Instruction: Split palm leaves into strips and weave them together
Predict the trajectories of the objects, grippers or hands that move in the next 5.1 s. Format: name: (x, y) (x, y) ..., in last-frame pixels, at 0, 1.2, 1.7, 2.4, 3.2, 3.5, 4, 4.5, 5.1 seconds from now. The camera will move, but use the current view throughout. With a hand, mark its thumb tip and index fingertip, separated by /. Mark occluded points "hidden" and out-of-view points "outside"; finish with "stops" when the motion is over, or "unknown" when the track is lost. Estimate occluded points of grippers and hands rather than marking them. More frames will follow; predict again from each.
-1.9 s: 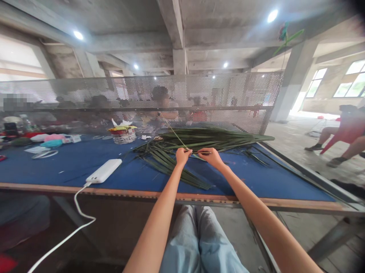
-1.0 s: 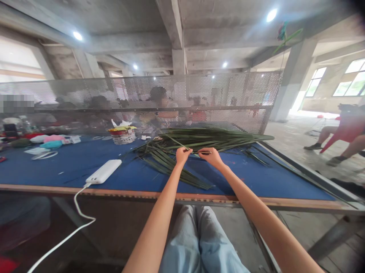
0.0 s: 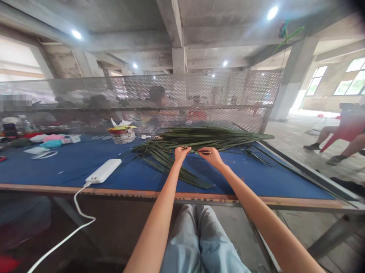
partly woven green palm leaf: (188, 149) (190, 151) (191, 149) (192, 148) (192, 149) (192, 149) (192, 146) (192, 144) (195, 143)
small dark metal cutter: (205, 153) (208, 150) (208, 149) (209, 149) (209, 149) (209, 149) (206, 151) (208, 150) (214, 147)
left hand: (190, 147)/(189, 149) (191, 150)/(192, 152) (192, 146)/(191, 147) (191, 146)/(191, 146) (192, 146)/(193, 149) (192, 146)/(193, 149) (190, 144)/(192, 145) (192, 144)/(194, 146) (195, 148)/(198, 146)
right hand: (201, 153)/(197, 153) (202, 152)/(200, 151) (200, 148)/(199, 148) (200, 148)/(199, 147) (201, 147)/(200, 147) (201, 147)/(200, 147) (199, 149)/(196, 146) (200, 148)/(198, 145) (203, 145)/(202, 142)

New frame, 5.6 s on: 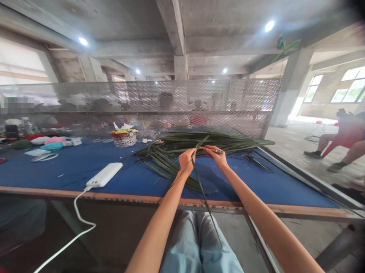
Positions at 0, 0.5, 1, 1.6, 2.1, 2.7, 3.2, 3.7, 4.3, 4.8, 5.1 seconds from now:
partly woven green palm leaf: (197, 149) (193, 151) (203, 157) (204, 151) (206, 149) (209, 151) (211, 156) (210, 155) (208, 159) stops
small dark metal cutter: (217, 152) (217, 156) (225, 168) stops
left hand: (196, 151)/(198, 150) (195, 150)/(194, 150) (202, 156)/(202, 156) (181, 143)/(184, 145) (196, 146)/(197, 149) (210, 162)/(209, 165) (209, 173)/(212, 171) (211, 165)/(211, 168) stops
right hand: (207, 148)/(206, 147) (215, 157)/(217, 160) (206, 152)/(209, 163) (209, 153)/(211, 158) (207, 148)/(208, 153) (211, 145)/(217, 151) (213, 144)/(214, 147) (212, 144)/(213, 149) (209, 152)/(217, 147) (206, 156)/(206, 157) (215, 149)/(215, 151)

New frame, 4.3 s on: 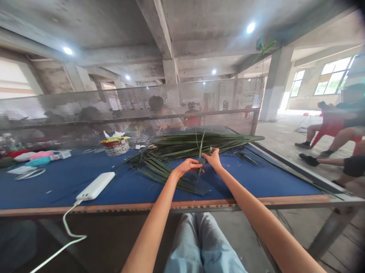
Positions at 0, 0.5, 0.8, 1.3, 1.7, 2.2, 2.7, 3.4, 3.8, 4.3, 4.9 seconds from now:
partly woven green palm leaf: (201, 160) (200, 161) (200, 160) (195, 155) (192, 154) (194, 154) (196, 154) stops
left hand: (203, 166)/(204, 169) (202, 166)/(203, 168) (202, 165)/(203, 168) (198, 160)/(198, 162) (195, 157)/(195, 159) (197, 157)/(195, 160) (198, 157)/(199, 158) (199, 158)/(199, 156) (200, 159)/(200, 157) (201, 158)/(199, 160) (201, 160)/(202, 158)
right hand: (202, 154)/(209, 147) (200, 157)/(200, 158) (207, 150)/(208, 152) (209, 143)/(207, 143) (206, 146)/(198, 150) (197, 155)/(200, 154) (198, 152)/(202, 152) (198, 151)/(202, 153) (195, 154)/(197, 159) (196, 154)/(198, 157) (197, 154)/(200, 155)

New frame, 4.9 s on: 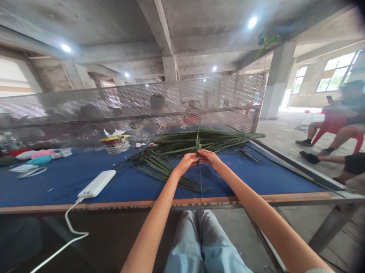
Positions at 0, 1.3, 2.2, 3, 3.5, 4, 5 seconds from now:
partly woven green palm leaf: (198, 151) (199, 150) (199, 150) (197, 155) (198, 152) (199, 150) (207, 167)
left hand: (201, 158)/(202, 156) (202, 155)/(201, 159) (203, 158)/(202, 159) (195, 154)/(198, 154) (199, 156)/(197, 153) (197, 154)/(195, 154) (205, 169)/(207, 167)
right hand: (197, 152)/(200, 153) (198, 151)/(201, 155) (200, 148)/(199, 152) (197, 150)/(195, 152) (198, 149)/(196, 152) (211, 143)/(206, 144) (212, 143)/(207, 136)

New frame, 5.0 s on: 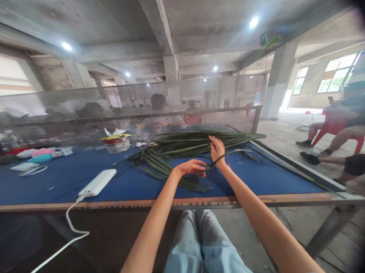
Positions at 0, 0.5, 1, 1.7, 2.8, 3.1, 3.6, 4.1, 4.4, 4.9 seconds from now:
partly woven green palm leaf: (208, 167) (208, 170) (207, 165) (194, 151) (200, 157) (204, 158) (189, 153) (189, 156) (188, 157) (186, 153)
left hand: (205, 169)/(208, 167) (207, 165)/(207, 174) (207, 169)/(205, 168) (195, 152)/(192, 154) (203, 158)/(202, 162) (205, 162)/(203, 165) (193, 154)/(192, 156) (190, 155)/(191, 153) (190, 156)/(191, 156) (184, 149)/(189, 151)
right hand: (213, 143)/(208, 136) (210, 143)/(204, 138) (211, 143)/(205, 137) (206, 149)/(207, 143) (216, 133)/(213, 135) (229, 127)/(226, 127) (218, 134)/(205, 138) (187, 166)/(190, 169) (182, 178)/(189, 176) (193, 162)/(195, 159)

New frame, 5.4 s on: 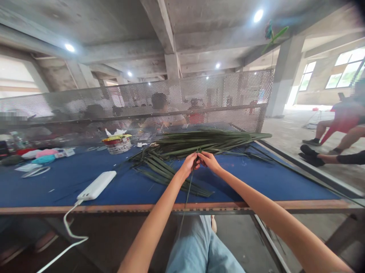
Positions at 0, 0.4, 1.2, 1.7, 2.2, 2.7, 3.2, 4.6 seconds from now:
left hand: (200, 153)/(199, 157) (202, 155)/(201, 159) (202, 158)/(203, 158) (202, 156)/(203, 157) (205, 159)/(204, 164) (204, 160)/(203, 164) (203, 159)/(203, 163) (200, 154)/(200, 157)
right hand: (198, 152)/(200, 160) (199, 152)/(204, 159) (200, 151)/(196, 155) (199, 152)/(197, 157) (206, 146)/(206, 148) (224, 136)/(220, 143) (214, 148)/(208, 144) (192, 149)/(194, 151)

